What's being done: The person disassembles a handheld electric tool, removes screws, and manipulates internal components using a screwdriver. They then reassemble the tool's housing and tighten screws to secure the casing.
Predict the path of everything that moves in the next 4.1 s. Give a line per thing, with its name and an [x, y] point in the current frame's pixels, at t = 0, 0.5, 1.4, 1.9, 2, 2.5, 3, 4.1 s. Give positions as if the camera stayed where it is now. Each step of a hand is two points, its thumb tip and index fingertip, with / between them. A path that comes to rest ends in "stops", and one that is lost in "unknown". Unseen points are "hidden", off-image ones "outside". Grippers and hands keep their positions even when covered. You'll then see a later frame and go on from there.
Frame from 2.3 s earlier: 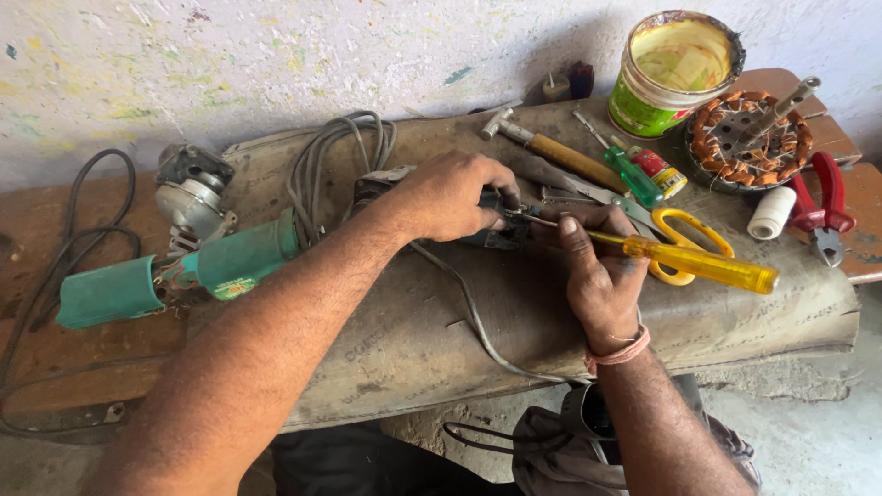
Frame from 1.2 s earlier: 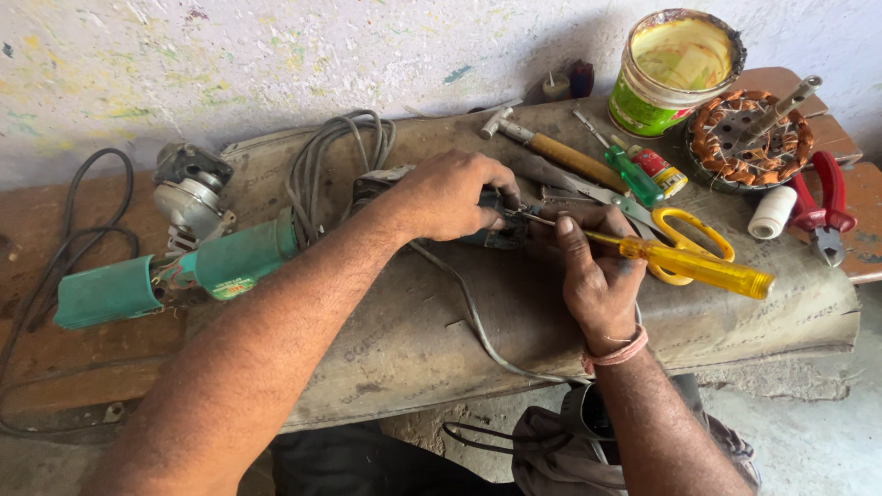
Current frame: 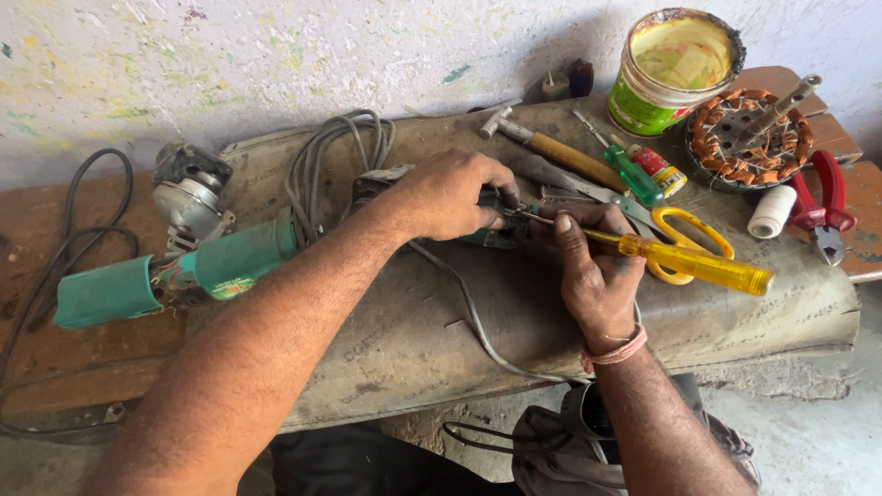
yellow-handled screwdriver: [668, 255] [670, 251] [672, 251] [617, 140] [627, 148] [634, 165] stops
dark blue angle grinder: [449, 215] [450, 215] [451, 214] [468, 218] [468, 219] [434, 181] [342, 131] [431, 203]
green-handled screwdriver: [623, 163] [623, 163] [623, 163] [623, 163] [627, 167] [600, 142] stops
left hand: [500, 229]/[513, 200] [507, 212]/[502, 191] [499, 203]/[500, 194] [492, 265]/[502, 202] [488, 266]/[501, 196] [411, 216]/[461, 160] [323, 174]/[376, 111] [400, 175]/[387, 117]
right hand: [564, 222]/[562, 217] [565, 215]/[565, 218] [565, 218]/[561, 217] [625, 206]/[651, 176] [632, 200]/[646, 167] [633, 234]/[638, 225] [552, 278]/[559, 249] [468, 271]/[479, 220]

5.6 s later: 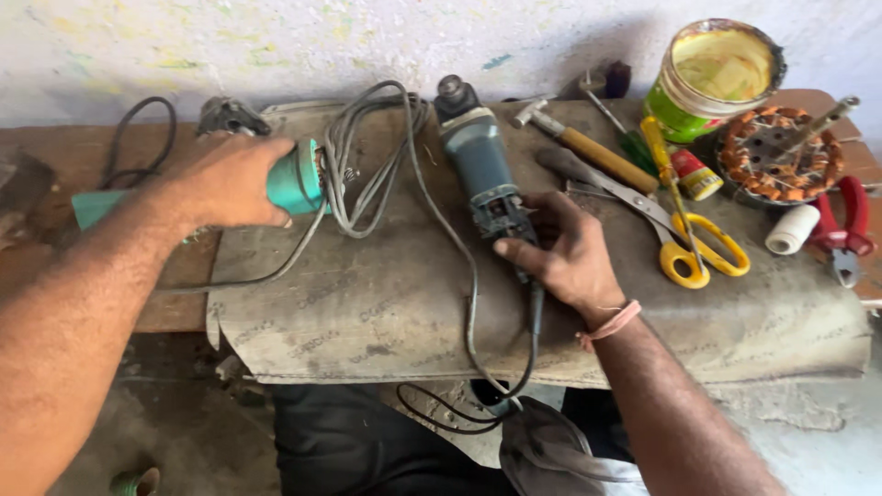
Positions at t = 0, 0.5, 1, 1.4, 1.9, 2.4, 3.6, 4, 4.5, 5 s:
dark blue angle grinder: [482, 168] [460, 189] [466, 197] stops
teal green angle grinder: [234, 190] [262, 203] stops
yellow-handled scissors: [657, 216] [657, 216] [657, 216] [659, 219] [721, 118] [626, 209] [630, 233] [630, 233] [630, 233] [632, 225]
small wooden-handled hammer: [583, 146] [583, 146] [583, 146] [583, 146] [583, 146] [583, 146] [592, 147] [787, 49] [661, 186] [667, 194]
dark pointed flat scrap: [566, 164] [572, 167] [555, 190] [542, 208] [525, 231] stops
left hand: [287, 226]/[289, 150] [416, 193]/[427, 147] [485, 171]/[492, 155] [483, 172]/[489, 157] [483, 176]/[487, 162] stops
right hand: [502, 249]/[517, 205] [570, 195]/[580, 168] [643, 133]/[641, 124] [631, 189]/[636, 182] [710, 119]/[712, 97] [611, 211]/[599, 180] [601, 154]/[613, 137] [756, 85]/[783, 52] [659, 209]/[642, 178] [617, 237]/[613, 202]

